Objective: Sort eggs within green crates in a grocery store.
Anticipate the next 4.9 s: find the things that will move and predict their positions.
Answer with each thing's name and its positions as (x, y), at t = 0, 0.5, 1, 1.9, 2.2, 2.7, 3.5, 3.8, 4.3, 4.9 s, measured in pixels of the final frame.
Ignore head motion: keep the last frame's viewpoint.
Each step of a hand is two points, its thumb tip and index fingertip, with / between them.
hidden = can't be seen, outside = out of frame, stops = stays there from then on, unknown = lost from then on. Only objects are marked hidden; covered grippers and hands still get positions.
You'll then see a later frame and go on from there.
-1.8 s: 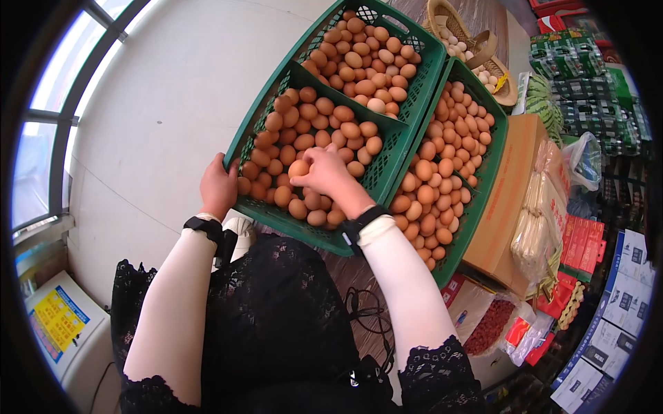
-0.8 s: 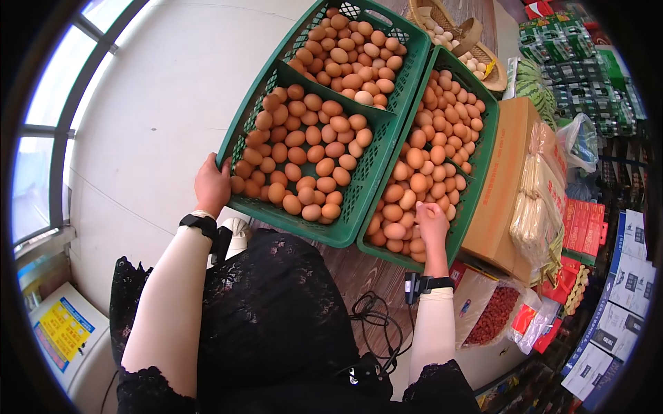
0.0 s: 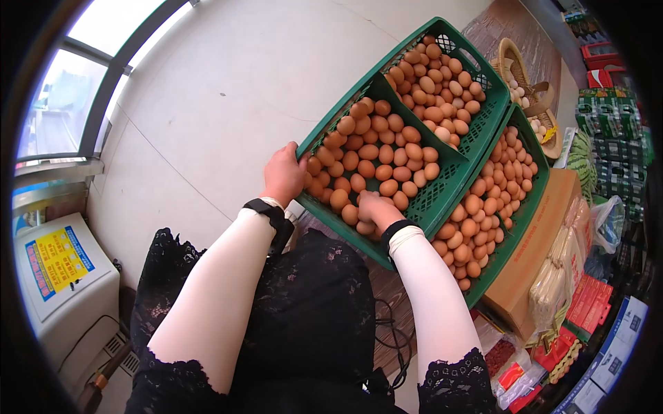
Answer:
brown egg: hidden (341, 186) (342, 187) (457, 273) (458, 273) hidden hidden hidden hidden hidden
left hand: (310, 153)/(297, 155) (309, 152)/(298, 155) (309, 152)/(298, 155) (312, 150)/(297, 149) (310, 141)/(294, 137) (436, 337)/(440, 296) (444, 257)/(435, 268) (317, 108)/(336, 123) (345, 43)/(383, 62) (347, 76)/(362, 89)
right hand: (365, 213)/(365, 195) (348, 208)/(338, 203) (347, 207)/(345, 205) (449, 277)/(463, 269) (455, 276)/(463, 268) (547, 232)/(543, 218) (489, 186)/(491, 181) (466, 185)/(466, 179) (331, 235)/(301, 207) (304, 206)/(285, 206)

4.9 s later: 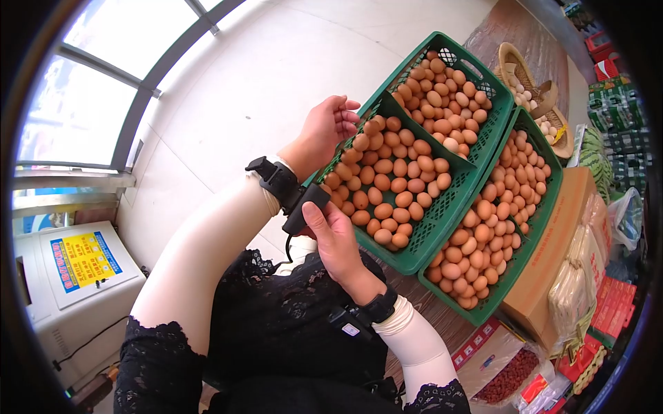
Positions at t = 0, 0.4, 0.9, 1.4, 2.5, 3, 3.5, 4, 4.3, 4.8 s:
brown egg: hidden hidden hidden (360, 196) hidden (338, 180) stops
brown egg: hidden hidden hidden hidden hidden (376, 123) (359, 142) (503, 239) (489, 249) hidden
left hand: (345, 95)/(359, 105) (363, 101)/(376, 116) (368, 127)/(376, 142) (318, 142)/(318, 162) (351, 182)/(353, 164) (347, 179)/(344, 168) stops
right hand: (311, 200)/(297, 203) (449, 177)/(436, 167) (450, 160)/(445, 160) (357, 199)/(358, 185) (346, 169)/(345, 165) (377, 116)/(379, 114) (360, 140)/(365, 135) (504, 235)/(508, 233) (493, 246)/(499, 244) (502, 233)/(510, 229)

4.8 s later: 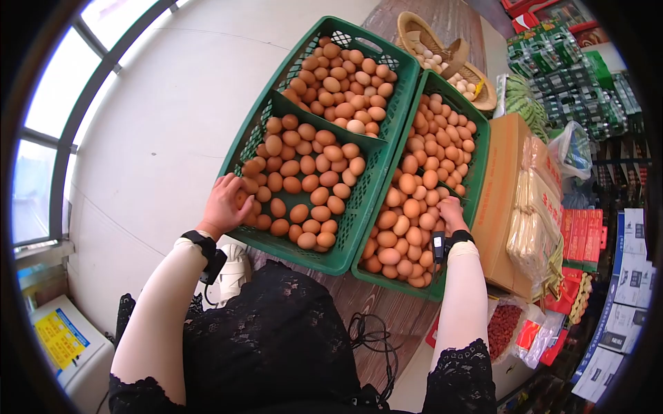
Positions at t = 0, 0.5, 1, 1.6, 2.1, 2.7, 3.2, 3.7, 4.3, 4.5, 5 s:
handful of brown eggs: hidden (331, 155) (329, 142) (330, 141) (371, 139) (447, 191) (457, 197) hidden hidden hidden hidden
right hand: (436, 201)/(445, 195) (384, 116)/(386, 113) (319, 132)/(346, 143) (315, 134)/(339, 136) (393, 120)/(375, 124) (436, 186)/(453, 184) (455, 191)/(452, 188) (413, 158)/(422, 159) (309, 226)/(305, 217) (315, 240)/(302, 226) (306, 246)/(303, 228)

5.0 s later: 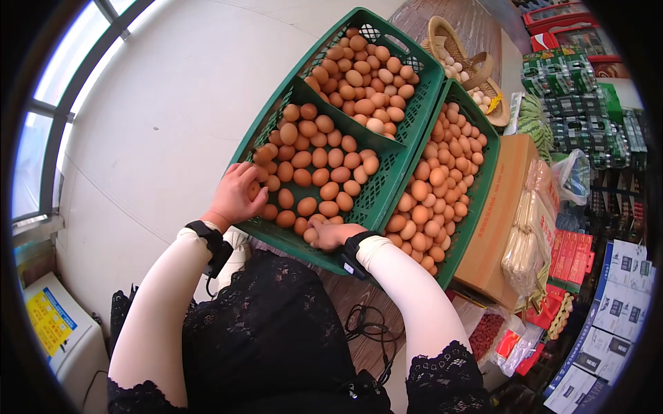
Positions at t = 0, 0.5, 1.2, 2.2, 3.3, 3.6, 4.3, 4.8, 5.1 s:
light brown egg: (312, 236) (308, 234) (379, 266) stops
handful of brown eggs: hidden hidden hidden hidden (310, 129) (312, 130) (417, 273) (428, 275) (426, 277)
right hand: (313, 242)/(310, 222) (306, 236)/(309, 228) (377, 267)/(382, 258) (358, 170)/(360, 150) (301, 133)/(319, 115) (301, 134)/(317, 119) (409, 274)/(417, 268) (422, 274)/(430, 271) (418, 281)/(432, 272)

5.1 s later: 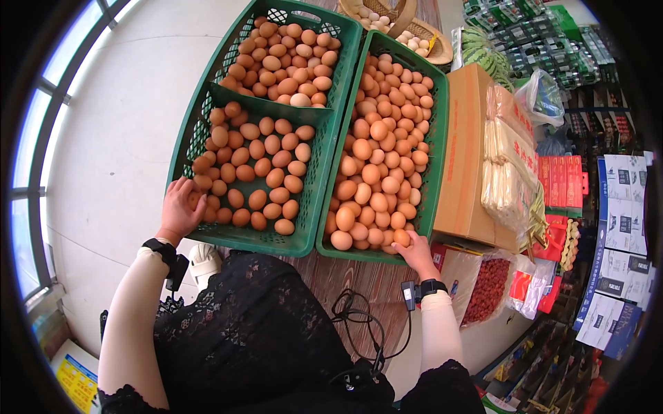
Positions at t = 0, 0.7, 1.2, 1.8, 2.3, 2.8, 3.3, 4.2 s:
handful of brown eggs: hidden hidden hidden (246, 157) (242, 158) (247, 156) (417, 180) (415, 154)
right hand: (393, 245)/(407, 231) (409, 228)/(413, 225) (406, 219)/(418, 208) (239, 169)/(245, 136) (232, 162)/(245, 143) (227, 159)/(243, 146) (412, 169)/(422, 171) (407, 145)/(429, 145)

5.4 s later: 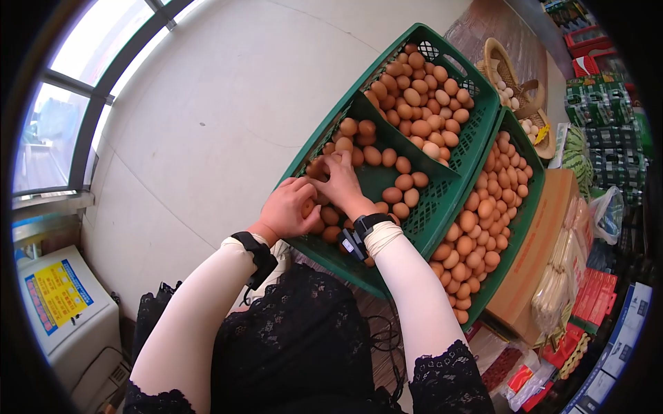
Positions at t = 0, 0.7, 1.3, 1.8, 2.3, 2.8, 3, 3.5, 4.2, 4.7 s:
handful of brown eggs: (320, 169) (320, 165) (480, 252) (484, 289) (483, 279) hidden hidden hidden hidden hidden
pale brown egg: hidden hidden (323, 197) (323, 197) (323, 197) (323, 197) (323, 197) (324, 195) (456, 265) (450, 281)
right hand: (314, 176)/(322, 158) (316, 166)/(318, 162) (472, 255)/(489, 247) (488, 269)/(487, 265) (490, 272)/(496, 272) (488, 222)/(504, 210) (357, 190)/(369, 168) (320, 204)/(330, 180) (444, 270)/(462, 257) (464, 291)/(468, 287)

